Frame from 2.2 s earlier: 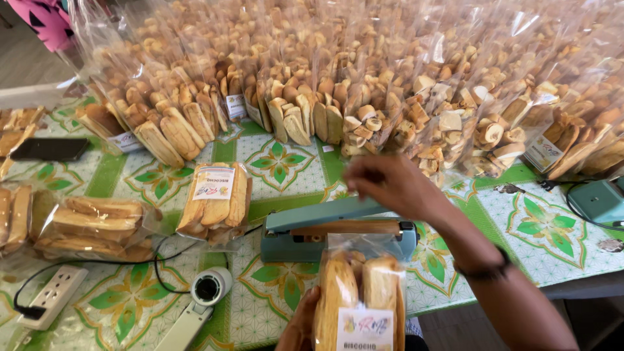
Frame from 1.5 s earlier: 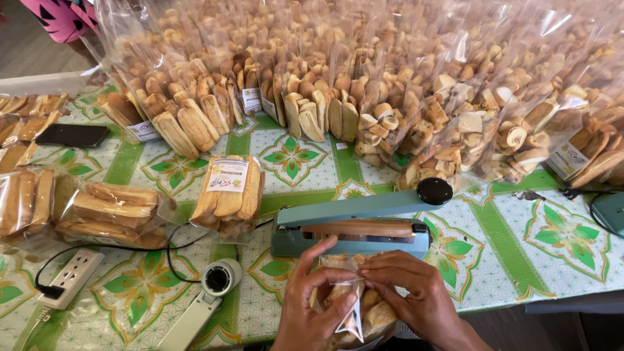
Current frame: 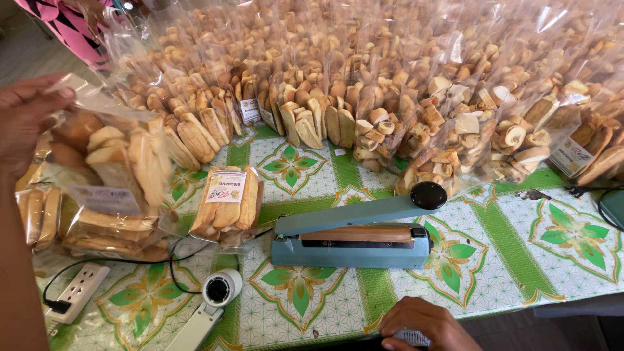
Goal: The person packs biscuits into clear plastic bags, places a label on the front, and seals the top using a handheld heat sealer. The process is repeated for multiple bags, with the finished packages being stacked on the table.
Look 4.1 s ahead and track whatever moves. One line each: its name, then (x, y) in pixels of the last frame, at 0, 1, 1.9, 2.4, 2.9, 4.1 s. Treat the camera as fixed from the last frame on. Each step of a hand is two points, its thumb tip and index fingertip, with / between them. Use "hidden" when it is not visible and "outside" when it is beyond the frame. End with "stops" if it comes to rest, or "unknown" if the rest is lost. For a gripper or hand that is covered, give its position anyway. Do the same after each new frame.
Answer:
clear bag of biscocho biscuits: (109, 161) (151, 176) stops
clear bag of biscocho biscuits: (185, 135) (192, 127) (345, 285) (349, 298) (340, 298) (341, 304)
left hand: (68, 95)/(69, 89) (154, 94)/(149, 89) (313, 223)/(320, 216) (288, 275)/(299, 249) (293, 268)/(307, 252) (304, 263)/(308, 259)
right hand: (385, 341)/(391, 334) (371, 316)/(371, 312) (351, 310)/(336, 256) (360, 295)/(357, 248) (364, 257)/(347, 244) (368, 250)/(367, 248)

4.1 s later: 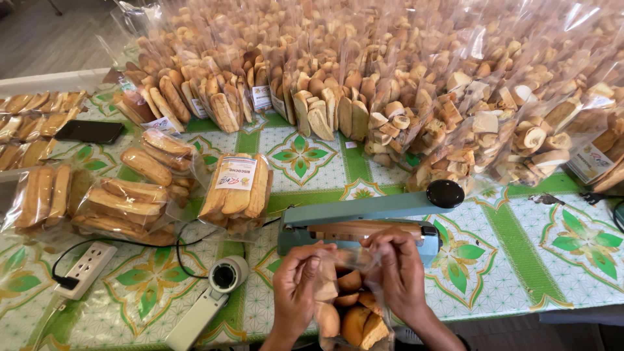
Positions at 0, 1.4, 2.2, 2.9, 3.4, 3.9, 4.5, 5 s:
clear bag of biscocho biscuits: (349, 302) (351, 291) (361, 295) (355, 287) (356, 287) (357, 286) (358, 290) (392, 303)
left hand: (316, 260)/(320, 256) (329, 272)/(337, 275) (344, 295)/(350, 279) (342, 272)/(347, 273) (354, 279)/(354, 273) (340, 273)/(310, 271) (349, 284)/(325, 276) (354, 296)/(371, 287)
right hand: (381, 250)/(381, 247) (380, 278)/(367, 271) (387, 294)/(371, 284) (380, 274)/(369, 267) (374, 282)/(374, 275) (385, 279)/(404, 260) (370, 294)/(365, 280) (397, 252)/(393, 250)

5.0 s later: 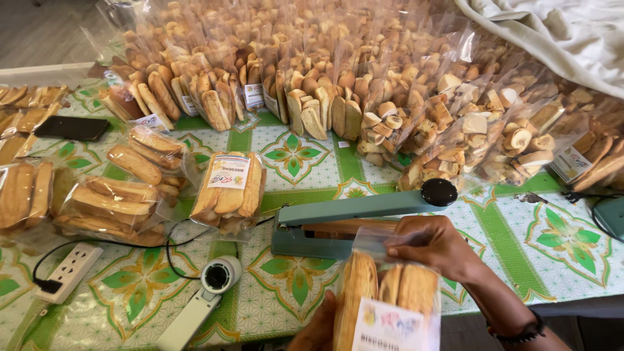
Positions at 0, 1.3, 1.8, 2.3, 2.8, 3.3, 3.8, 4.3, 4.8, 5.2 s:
clear bag of biscocho biscuits: (388, 302) (383, 274) hidden hidden hidden (379, 276) stops
right hand: (393, 252)/(389, 250) (398, 193)/(386, 204) (363, 202)/(369, 202) (361, 210)/(361, 217) (361, 209)/(360, 209) (361, 210)/(359, 212) (362, 211)/(360, 213) (359, 207)/(362, 208) stops

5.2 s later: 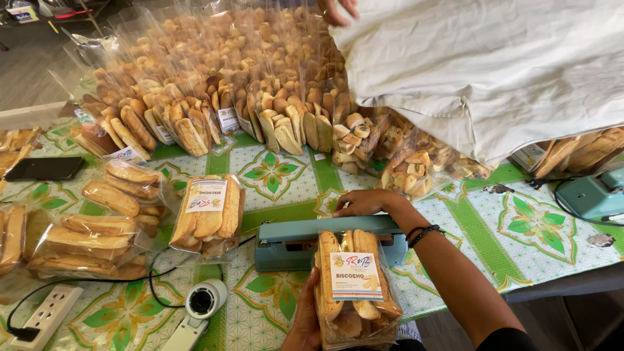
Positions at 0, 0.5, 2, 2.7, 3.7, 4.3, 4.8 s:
clear bag of biscocho biscuits: (356, 282) (356, 304) (313, 308) (74, 164) (64, 176) stops
clear bag of biscocho biscuits: (192, 127) (192, 127) (192, 127) (192, 127) (190, 112) (355, 284) (367, 270)
left hand: (314, 269)/(344, 268) (316, 296)/(339, 278) (292, 282)/(297, 270) (119, 188)/(101, 178) (130, 10)/(118, 6) (365, 314)/(355, 304) (306, 277)/(298, 236)
right hand: (336, 217)/(339, 213) (332, 188)/(329, 183) (384, 305)/(381, 297) (389, 296)/(395, 293) (367, 298)/(368, 268) (377, 272)/(353, 269) (411, 250)/(390, 245)

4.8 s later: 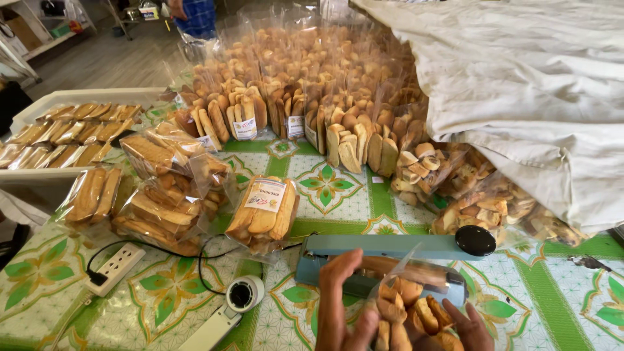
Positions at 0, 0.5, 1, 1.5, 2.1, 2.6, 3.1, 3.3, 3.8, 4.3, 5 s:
clear bag of biscocho biscuits: (414, 314) (413, 320) (400, 325) (401, 329) (403, 328) (407, 340) (407, 337) (400, 336) outside (401, 330) (397, 332)
left hand: (367, 307)/(363, 262) (390, 281)/(408, 268) (382, 271)/(392, 272) (380, 275)/(393, 278) (377, 270)/(377, 264) (385, 303)/(389, 305) (393, 313)/(389, 317) (380, 296)/(388, 310) (366, 320)/(387, 327) (379, 331)/(377, 322) (377, 292)/(387, 296)
right hand: (467, 306)/(442, 294) (463, 310)/(437, 286) (457, 295)/(445, 296) (448, 290)/(434, 292) (450, 281)/(435, 284) (437, 317)/(429, 315) (439, 328)/(427, 318) (427, 322)/(426, 323) (430, 350)/(422, 323) (420, 329)/(422, 315) (420, 318)/(416, 303)

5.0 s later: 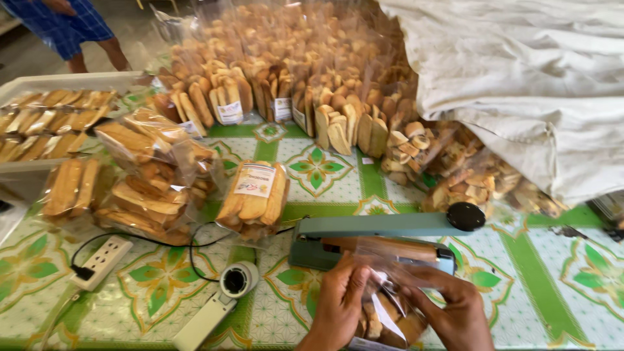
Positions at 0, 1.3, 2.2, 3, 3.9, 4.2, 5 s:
clear bag of biscocho biscuits: (388, 307) (387, 312) (399, 318) (399, 302) (386, 302) stops
left hand: (368, 270)/(378, 273) (374, 290)/(360, 278) (355, 298)/(389, 304) (357, 280)/(395, 288) (347, 283)/(373, 285) (349, 279)/(382, 285) (351, 278)/(384, 284)
right hand: (410, 293)/(407, 279) (392, 305)/(394, 295) (411, 261)/(410, 252) (411, 247)/(409, 238) (383, 233)/(382, 234) stops

